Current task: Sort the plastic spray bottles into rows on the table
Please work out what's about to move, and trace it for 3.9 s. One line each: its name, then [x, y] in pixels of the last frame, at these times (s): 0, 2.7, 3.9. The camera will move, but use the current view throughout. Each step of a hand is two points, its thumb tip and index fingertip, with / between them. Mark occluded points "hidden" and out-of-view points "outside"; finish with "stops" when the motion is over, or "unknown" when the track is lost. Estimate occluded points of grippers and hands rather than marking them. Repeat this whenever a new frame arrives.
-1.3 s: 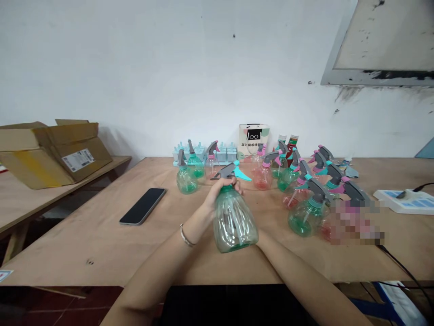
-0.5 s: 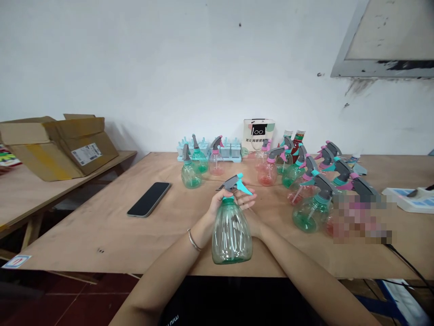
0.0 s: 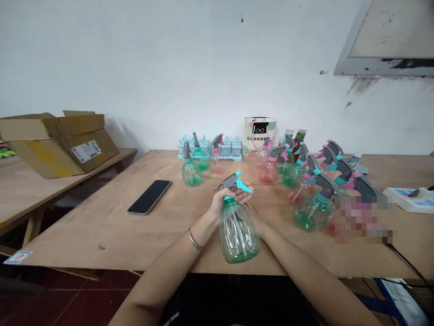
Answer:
green spray bottle: [238, 225] [182, 187] [181, 187]
left hand: [234, 196]/[242, 186] [182, 171]/[180, 161] [339, 211]/[304, 168]

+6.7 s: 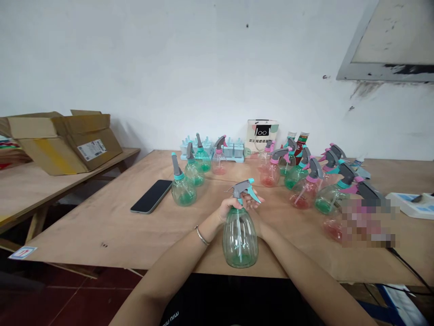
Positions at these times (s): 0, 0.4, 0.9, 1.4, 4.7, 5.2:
green spray bottle: [240, 232] [242, 233] [238, 232] [227, 212] [172, 214] [172, 214]
pink spray bottle: [270, 172] [270, 172] [270, 172] [270, 172] [235, 240] [240, 239]
left hand: [239, 207]/[255, 195] [240, 209]/[256, 197] [236, 206]/[250, 194] [227, 192]/[230, 179] [238, 204]/[243, 204] [238, 204]/[243, 204]

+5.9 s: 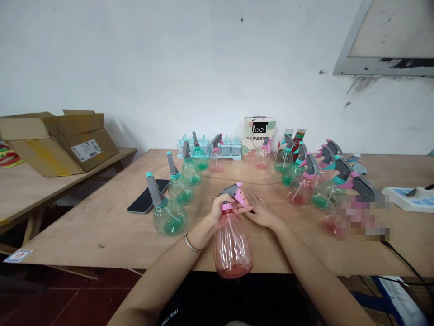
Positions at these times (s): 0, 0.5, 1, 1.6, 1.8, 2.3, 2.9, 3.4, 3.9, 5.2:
pink spray bottle: [232, 238] [230, 226] [214, 174] [215, 172] stops
pink spray bottle: [302, 186] [302, 186] [302, 186] [302, 186] [302, 186] [310, 184] [261, 192] [244, 201] [231, 207] [232, 227]
pink spray bottle: [340, 215] [340, 215] [340, 215] [340, 215] [340, 215] [340, 215] [340, 215] [340, 215] hidden [270, 183]
left hand: [234, 202]/[242, 199] [228, 190]/[234, 186] [219, 157]/[219, 154] [223, 164]/[201, 153] [246, 183]/[230, 170] [245, 186]/[244, 179] [263, 200]/[252, 173] [253, 191]/[241, 175] [234, 184]/[231, 184] [233, 191]/[240, 192]
right hand: [241, 210]/[239, 197] [241, 211]/[240, 198] [241, 211]/[240, 199] [241, 211]/[240, 199] [241, 212]/[239, 199] [298, 180]/[316, 179] [259, 193]/[267, 181] [245, 207]/[246, 190] unknown

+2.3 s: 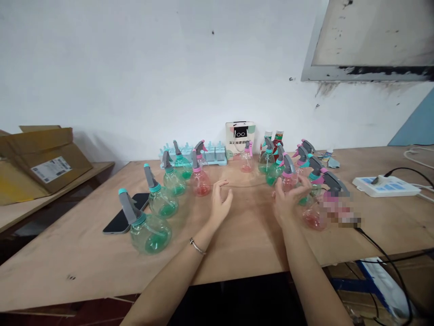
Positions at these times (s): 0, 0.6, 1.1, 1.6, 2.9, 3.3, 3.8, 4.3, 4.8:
pink spray bottle: [288, 183] [244, 196] [227, 207] [216, 215] [216, 235] [217, 244] [221, 238] [225, 238] [226, 229]
pink spray bottle: [319, 209] [319, 209] [319, 209] hidden [254, 185] stops
left hand: [229, 191]/[227, 184] [246, 203]/[233, 178] [235, 196]/[223, 181] [217, 191]/[215, 191] [214, 199]/[222, 199] [219, 205]/[231, 201] [218, 204]/[227, 200] [223, 204]/[228, 205] [222, 200]/[226, 198]
right hand: [277, 180]/[293, 178] [242, 197]/[249, 184] [229, 213]/[228, 196] unknown

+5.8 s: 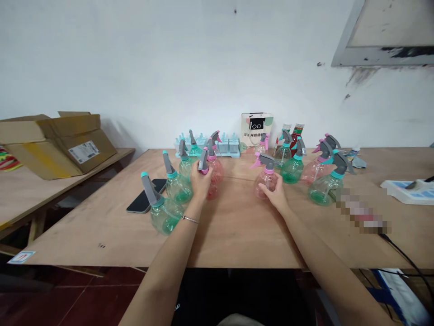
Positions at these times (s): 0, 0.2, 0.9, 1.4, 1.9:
pink spray bottle: [267, 180] [267, 180] [252, 187] [241, 191] [243, 199]
left hand: [210, 165]/[205, 162] [210, 163]/[203, 159] [258, 186]/[237, 165] [247, 183]/[235, 165] [242, 181]/[244, 175]
right hand: [259, 184]/[271, 173] [259, 184]/[271, 174] [263, 186]/[256, 177] [305, 177]/[310, 168] [320, 174]/[330, 172]

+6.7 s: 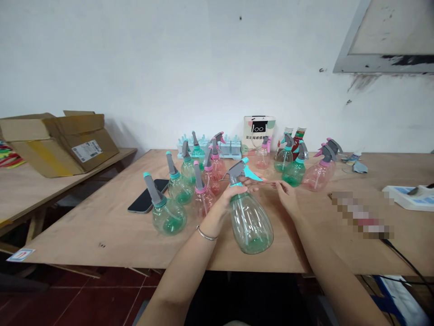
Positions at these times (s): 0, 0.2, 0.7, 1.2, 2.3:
green spray bottle: [249, 216] [253, 217] [252, 218] [253, 222] [249, 184]
left hand: [247, 189]/[254, 181] [248, 189]/[254, 185] [250, 193]/[255, 187] [253, 200]/[259, 190] [255, 173]/[254, 162]
right hand: [276, 181]/[272, 184] [276, 181]/[273, 184] [280, 180]/[277, 183] [280, 181]/[276, 184] [284, 174]/[305, 169]

